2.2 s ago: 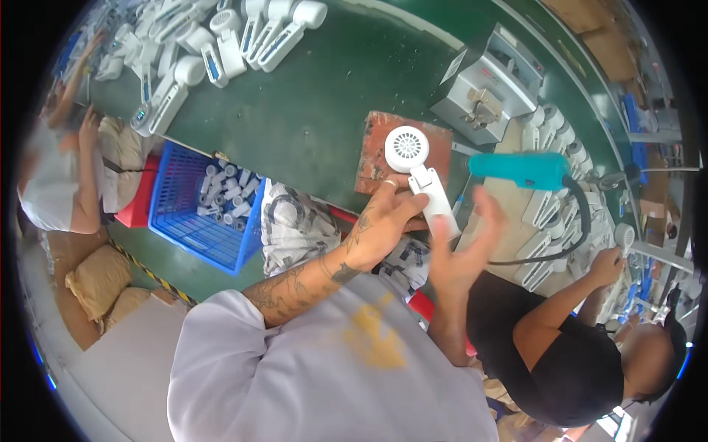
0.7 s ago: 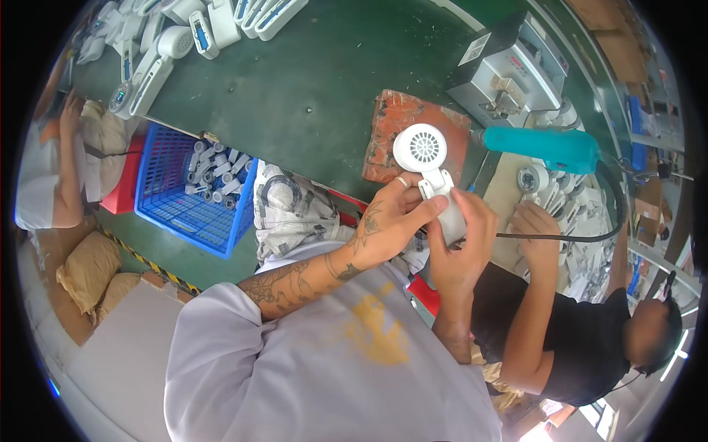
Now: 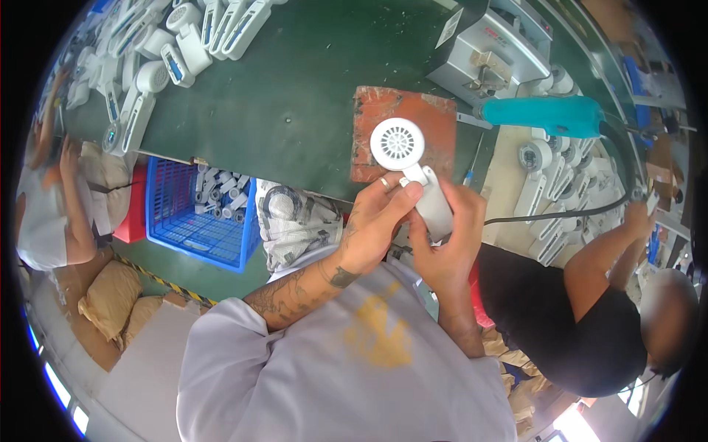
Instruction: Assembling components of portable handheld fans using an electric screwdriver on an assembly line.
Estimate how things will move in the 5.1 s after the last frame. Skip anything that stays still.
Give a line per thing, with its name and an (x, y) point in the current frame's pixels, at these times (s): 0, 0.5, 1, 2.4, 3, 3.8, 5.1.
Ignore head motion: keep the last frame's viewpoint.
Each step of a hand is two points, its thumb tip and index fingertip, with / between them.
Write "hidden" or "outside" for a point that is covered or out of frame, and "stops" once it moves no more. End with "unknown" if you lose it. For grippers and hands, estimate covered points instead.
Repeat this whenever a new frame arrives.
white handheld fan: (413, 173) (407, 182) (417, 189) (421, 174) (382, 159) (375, 154) (410, 175)
white fan handle cover: (433, 206) (458, 156) (463, 166) (432, 202) (398, 203) (382, 199) (424, 213)
left hand: (415, 187)/(425, 177) (408, 185)/(420, 171) (419, 210)/(427, 195) (432, 203)/(437, 180) (380, 169)/(404, 153) (371, 178)/(399, 158) (391, 173)/(428, 165)
right hand: (418, 215)/(445, 181) (442, 159)/(451, 135) (432, 157)/(436, 137) (411, 205)/(447, 178) (394, 234)/(404, 226) (385, 230)/(398, 225) (399, 217)/(444, 195)

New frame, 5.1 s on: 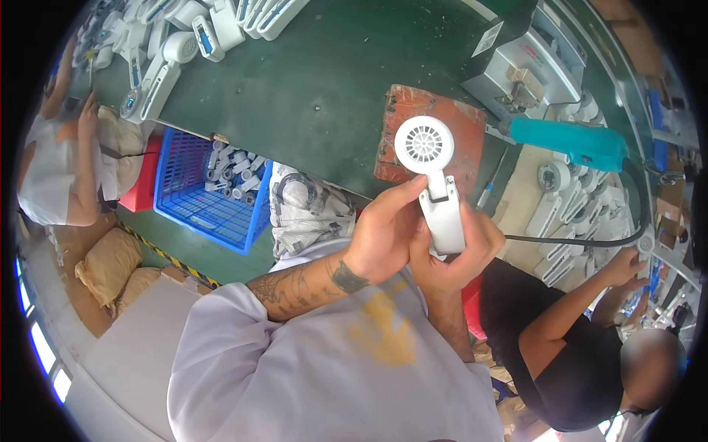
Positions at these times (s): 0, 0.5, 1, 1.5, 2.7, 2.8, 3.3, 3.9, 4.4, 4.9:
white handheld fan: (435, 179) (429, 175) (423, 172) (434, 186) (435, 190) (434, 189) (426, 182) (427, 180) (399, 168) (394, 161)
white fan handle cover: (444, 219) (462, 230) (500, 228) (481, 219) (453, 237) (456, 237) (471, 213) (436, 213) (412, 214) (404, 203)
left hand: (418, 176)/(453, 172) (414, 173)/(444, 161) (401, 162)/(439, 166) (414, 174)/(445, 191) (418, 178)/(448, 190) (415, 180)/(443, 191) (414, 176)/(448, 179) (408, 178)/(445, 175) (407, 181)/(424, 161) (388, 163)/(410, 144)
right hand: (418, 220)/(467, 204) (435, 237)/(485, 212) (468, 227)/(500, 202) (449, 206)/(455, 199) (437, 224)/(444, 209) (438, 224)/(445, 206) (451, 224)/(479, 195) (417, 212)/(451, 190) (411, 251)/(444, 220) (404, 235)/(416, 241)

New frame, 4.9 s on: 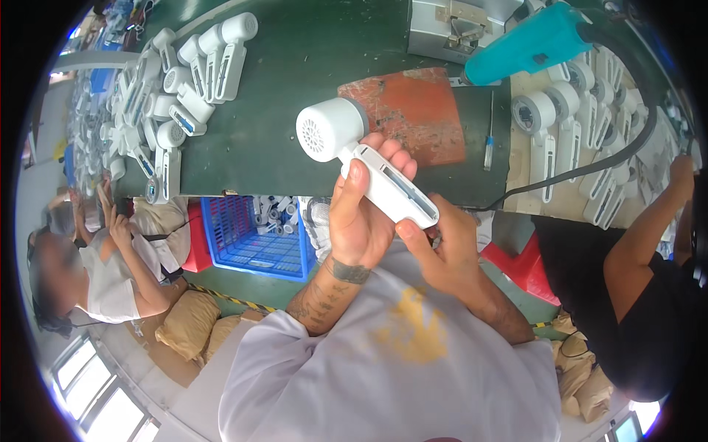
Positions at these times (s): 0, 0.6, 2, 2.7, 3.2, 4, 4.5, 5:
white handheld fan: (361, 158) (372, 110) (451, 101) (454, 102) (458, 101) (459, 100) (451, 106) hidden
teal electric screwdriver: (527, 48) (517, 45) (548, 12) (524, 25) outside (547, 65) (542, 57) (585, 222)
left hand: (348, 164)/(375, 135) (377, 136)/(365, 111) (450, 117)/(445, 80) (453, 120)/(446, 78) (440, 106)/(446, 82) (444, 110)/(444, 88) (443, 132)/(446, 100) (149, 101)/(132, 104)
right hand: (400, 224)/(420, 226) (496, 78)/(554, 60) outside (494, 12)/(474, 31) outside (518, 53)/(495, 49) (514, 43)/(489, 48) (578, 227)/(556, 169)

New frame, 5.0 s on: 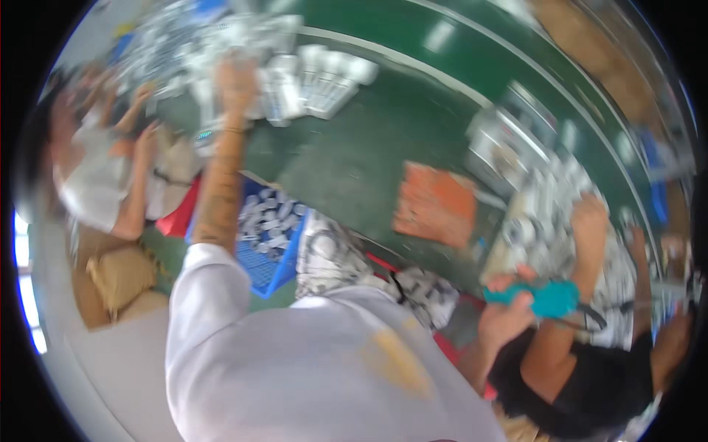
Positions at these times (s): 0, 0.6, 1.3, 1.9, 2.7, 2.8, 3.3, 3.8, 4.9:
teal electric screwdriver: (533, 297) (543, 335) (545, 273) (556, 150) (540, 177) (538, 176) (563, 156) (558, 184) (561, 279)
white handheld fan: hidden (519, 238) (476, 216) (470, 209) (469, 206) (470, 205) (473, 203) (475, 202) hidden
left hand: (252, 65)/(241, 55) (523, 266)/(517, 258) (459, 228)/(466, 214) (464, 216)/(469, 197) (464, 215)/(472, 191) (463, 214)/(471, 191) (463, 213)/(470, 190) (465, 208)/(468, 190) (410, 180)/(409, 160)
right hand: (528, 298)/(522, 266) (534, 332)/(539, 304) (546, 273)/(533, 241) (549, 133)/(534, 133) (529, 162)/(514, 163) (529, 164)/(510, 168) (561, 141)/(541, 135) (556, 170)/(533, 160) (577, 287)/(552, 249)

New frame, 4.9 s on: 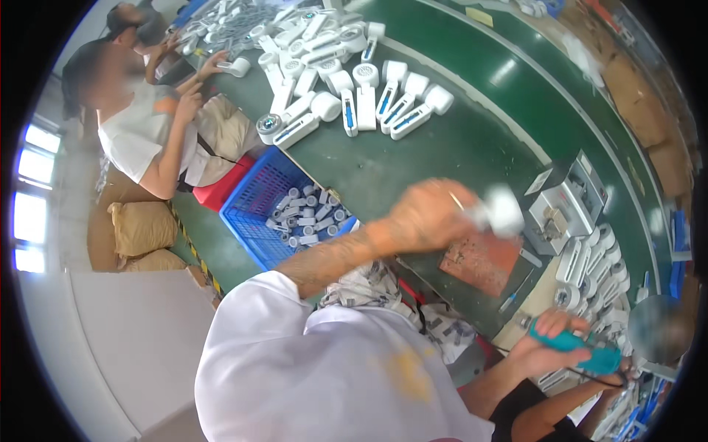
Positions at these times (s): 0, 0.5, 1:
teal electric screwdriver: (575, 345) (548, 356) (544, 399)
white handheld fan: (565, 305) (565, 305) (549, 307)
left hand: (465, 221)/(469, 203) (504, 141)/(503, 122) (550, 305)/(543, 294)
right hand: (587, 355)/(575, 316) (544, 367)/(537, 329) (539, 404)/(536, 369)

